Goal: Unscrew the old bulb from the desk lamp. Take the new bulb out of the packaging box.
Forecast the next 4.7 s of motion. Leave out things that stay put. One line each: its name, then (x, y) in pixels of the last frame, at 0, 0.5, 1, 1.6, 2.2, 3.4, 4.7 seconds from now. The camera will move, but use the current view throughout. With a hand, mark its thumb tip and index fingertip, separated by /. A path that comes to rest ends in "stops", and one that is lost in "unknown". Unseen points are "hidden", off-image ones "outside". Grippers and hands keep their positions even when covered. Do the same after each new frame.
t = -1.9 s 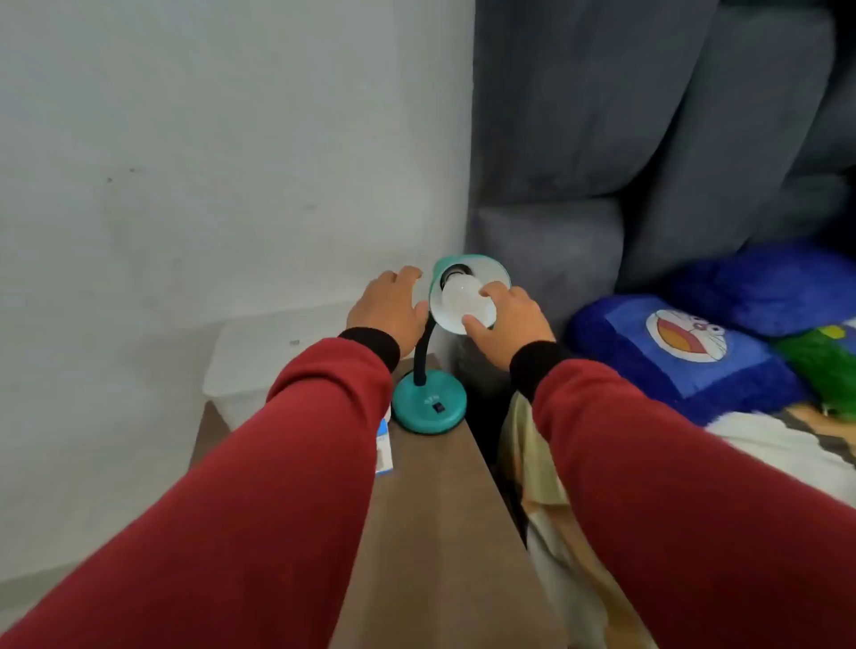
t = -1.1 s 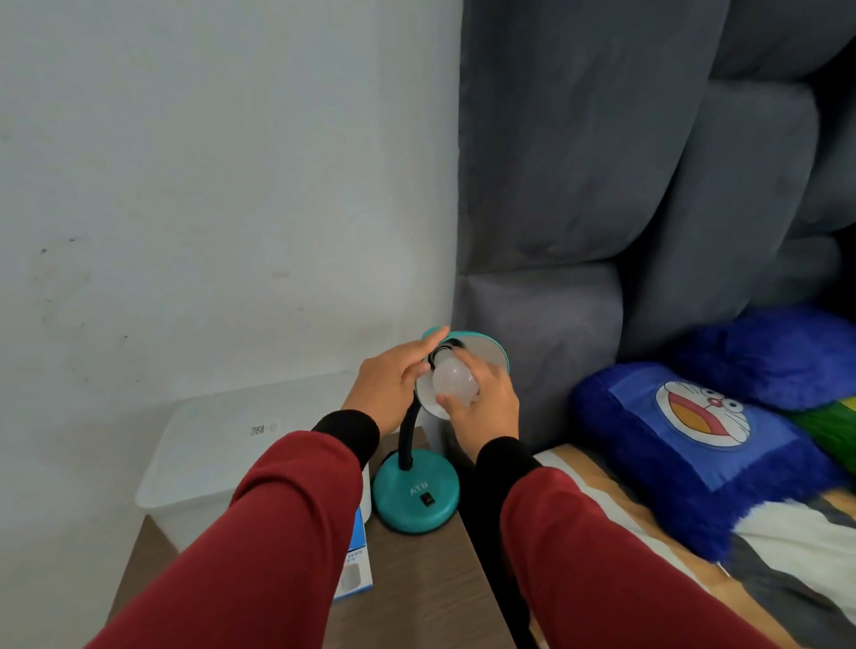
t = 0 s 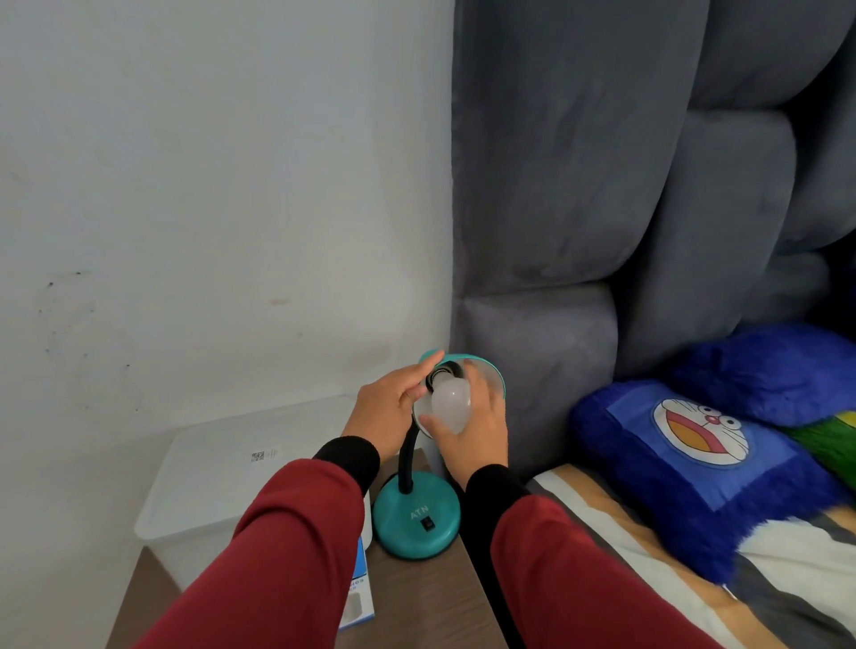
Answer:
white light bulb: (451, 400) (452, 398) (452, 399) (452, 399) (451, 400) (455, 422) (392, 597)
blue and white bulb packaging box: (356, 589) (356, 589) (356, 589) (356, 589) (356, 589) (356, 589) (334, 584)
left hand: (417, 382)/(439, 347) (418, 382)/(440, 346) (418, 381)/(440, 346) (417, 382)/(439, 347) (417, 380)/(439, 347) (329, 485)/(319, 464) (322, 576)/(309, 547)
right hand: (427, 415)/(462, 362) (435, 417)/(461, 363) (432, 414)/(466, 370) (446, 423)/(460, 367) (433, 416)/(460, 373) (441, 438)/(461, 392) (371, 613)/(402, 571)

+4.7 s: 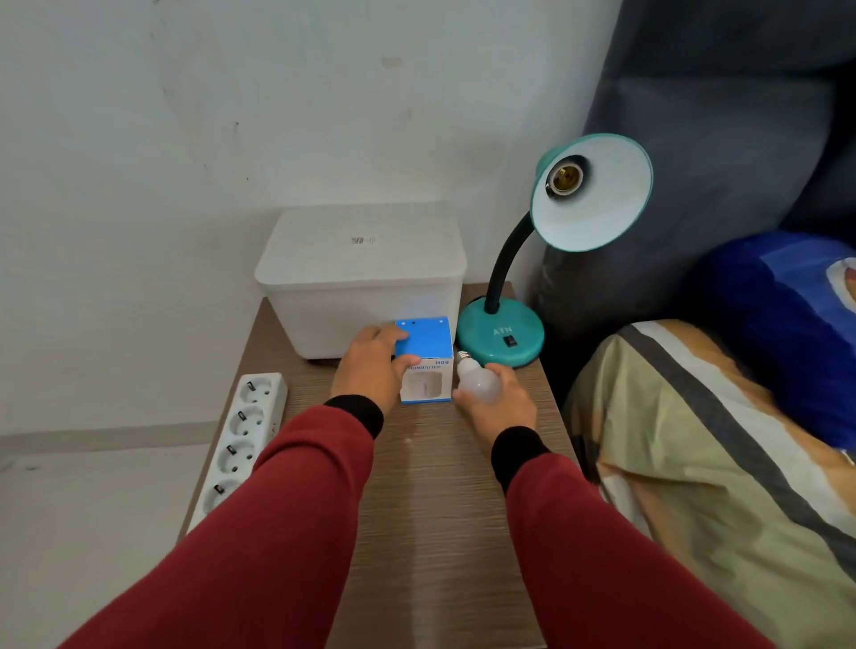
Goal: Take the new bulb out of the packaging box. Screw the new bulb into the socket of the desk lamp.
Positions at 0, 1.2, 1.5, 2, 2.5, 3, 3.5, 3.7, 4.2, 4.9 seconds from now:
white light bulb with printed neck: hidden (423, 344) (423, 344) (423, 340) (423, 336) (458, 313) (486, 317) (483, 319) (469, 312) (616, 215)
left hand: (412, 351)/(401, 327) (411, 355)/(400, 318) (417, 353)/(411, 306) (420, 356)/(411, 285) (420, 354)/(409, 283) (419, 353)/(408, 283) (412, 332)/(401, 305) (417, 345)/(424, 329) (415, 353)/(427, 338) (533, 203)/(578, 100)
right hand: (453, 390)/(483, 369) (437, 360)/(453, 333) (439, 354)/(445, 325) (416, 355)/(424, 318) (426, 347)/(432, 305) (460, 309)/(477, 286) (500, 304)/(507, 296) (495, 306)/(499, 298) (475, 303)/(482, 280) (582, 222)/(637, 203)

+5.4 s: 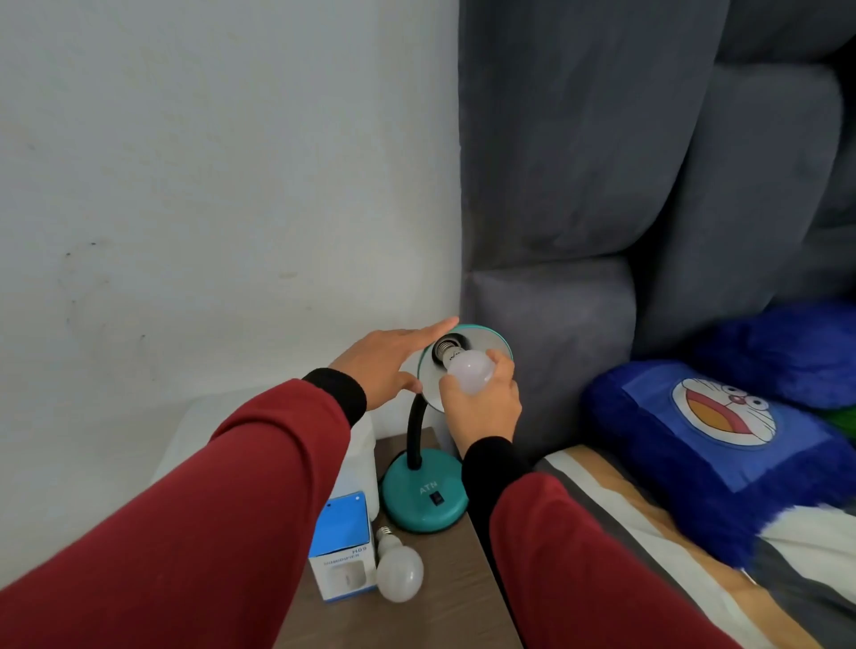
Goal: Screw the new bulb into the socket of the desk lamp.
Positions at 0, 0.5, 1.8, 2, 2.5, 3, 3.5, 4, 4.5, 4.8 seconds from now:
right hand: (450, 377)/(488, 346) (446, 360)/(488, 349) (440, 359)/(479, 349) (451, 368)/(479, 371) (433, 378)/(485, 365) (441, 361)/(485, 369) (451, 358)/(476, 372) (439, 370)/(482, 361) (444, 362)/(493, 352) (444, 361)/(490, 350)

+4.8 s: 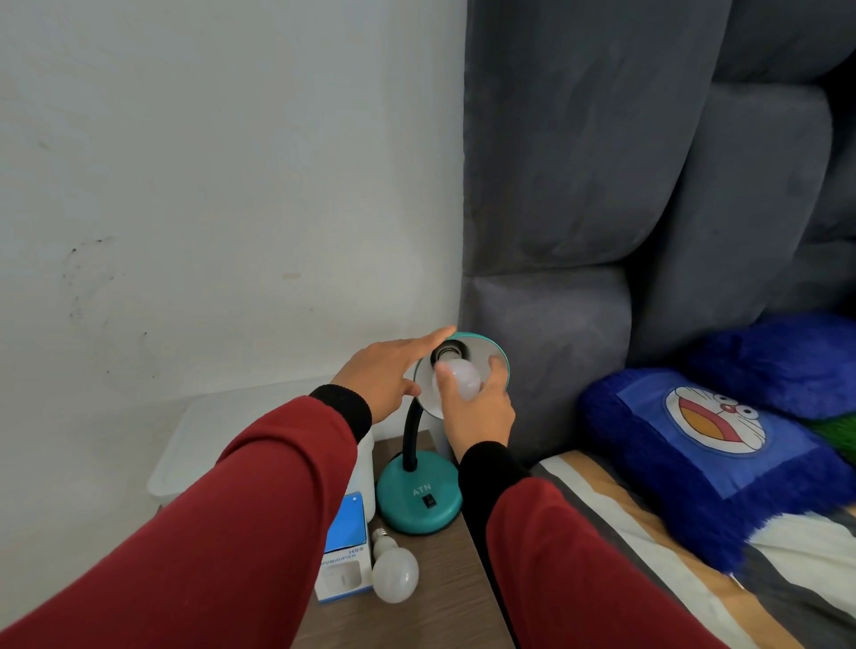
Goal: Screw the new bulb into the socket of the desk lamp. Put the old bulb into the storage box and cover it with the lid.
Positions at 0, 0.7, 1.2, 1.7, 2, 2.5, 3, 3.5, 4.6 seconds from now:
white storage box lid: (218, 427) (218, 427) (218, 427) (218, 427) (218, 427) (218, 427) (218, 427) (218, 427) (267, 425)
left hand: (414, 381)/(451, 317) (415, 382)/(451, 318) (414, 382)/(451, 318) (412, 382)/(450, 318) (415, 382)/(452, 319) (403, 391)/(415, 335) (297, 431)/(288, 422) (79, 482)/(73, 470) (198, 443)/(172, 436)
right hand: (444, 365)/(489, 354) (434, 376)/(480, 346) (446, 365)/(481, 346) (432, 372)/(473, 343) (445, 367)/(476, 354) (462, 403)/(488, 378) (458, 426)/(467, 383) (348, 448)/(376, 426) (314, 420)/(356, 393)

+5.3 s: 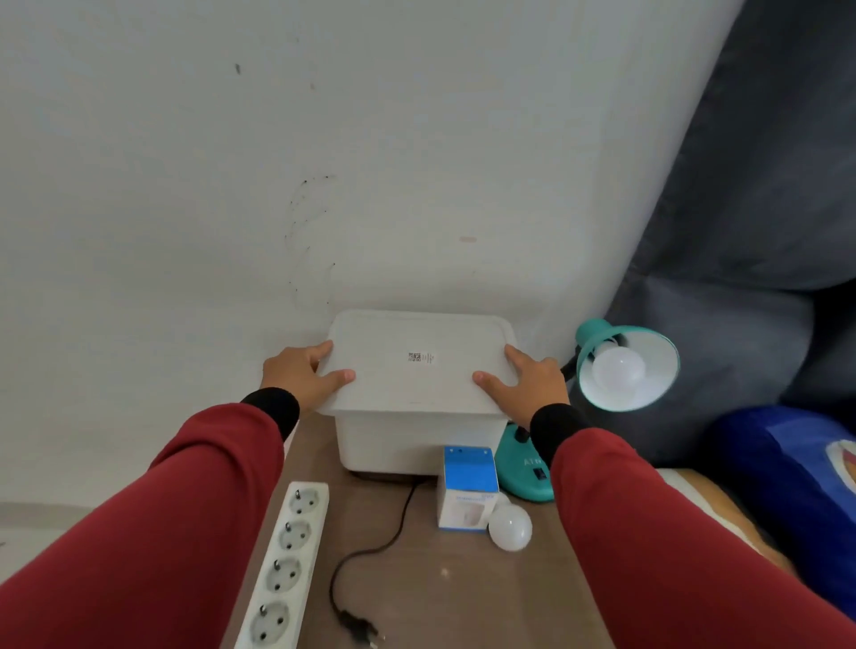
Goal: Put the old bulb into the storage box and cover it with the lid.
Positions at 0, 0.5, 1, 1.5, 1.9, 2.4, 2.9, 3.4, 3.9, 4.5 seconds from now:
white light bulb: (508, 525) (508, 525) (508, 525) (508, 525) (508, 525) (508, 525) (508, 525) (508, 525) (517, 524) (559, 432)
white storage box lid: (419, 361) (444, 563) outside outside stops
left hand: (355, 370)/(328, 341) (352, 611)/(319, 541) outside outside outside (347, 573)/(325, 543) (405, 533)/(379, 504) (421, 526)/(403, 510) (407, 519)/(387, 506) (401, 447)/(385, 425)
right hand: (475, 370)/(508, 344) (522, 600)/(566, 534) outside/(560, 646) outside outside (530, 570)/(546, 517) (541, 531)/(550, 479) (506, 550)/(533, 484) (495, 532)/(506, 500) (536, 439)/(550, 404)

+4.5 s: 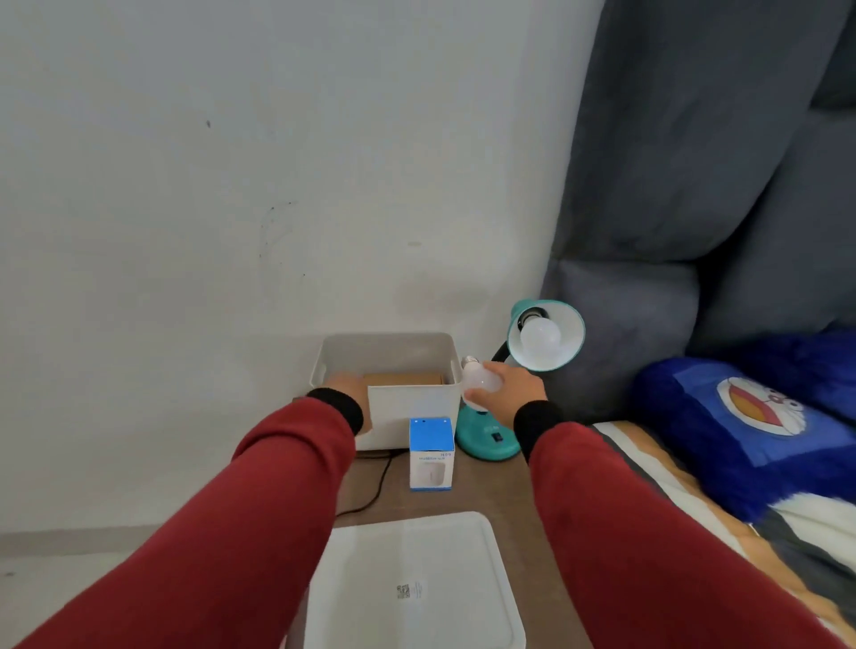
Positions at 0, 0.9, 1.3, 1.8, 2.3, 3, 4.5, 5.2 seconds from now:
white light bulb: (479, 380) (409, 368) (406, 370) (415, 368) (415, 368) (415, 368) hidden hidden
white storage box lid: (409, 590) (409, 590) (409, 590) (409, 590) (409, 590) (409, 592) (382, 380) (386, 356)
left hand: (365, 411)/(353, 397) (353, 373)/(348, 372) (352, 380)/(347, 381) (351, 362)/(345, 360) (337, 390)/(325, 385) (373, 614)/(336, 565) (345, 399)/(308, 372) (357, 365)/(326, 348)
right hand: (467, 390)/(481, 365) (403, 376)/(409, 356) (403, 380)/(409, 355) (406, 359)/(427, 354) (427, 419)/(442, 397) (445, 618)/(466, 562) (422, 390)/(460, 362) (416, 360)/(448, 343)

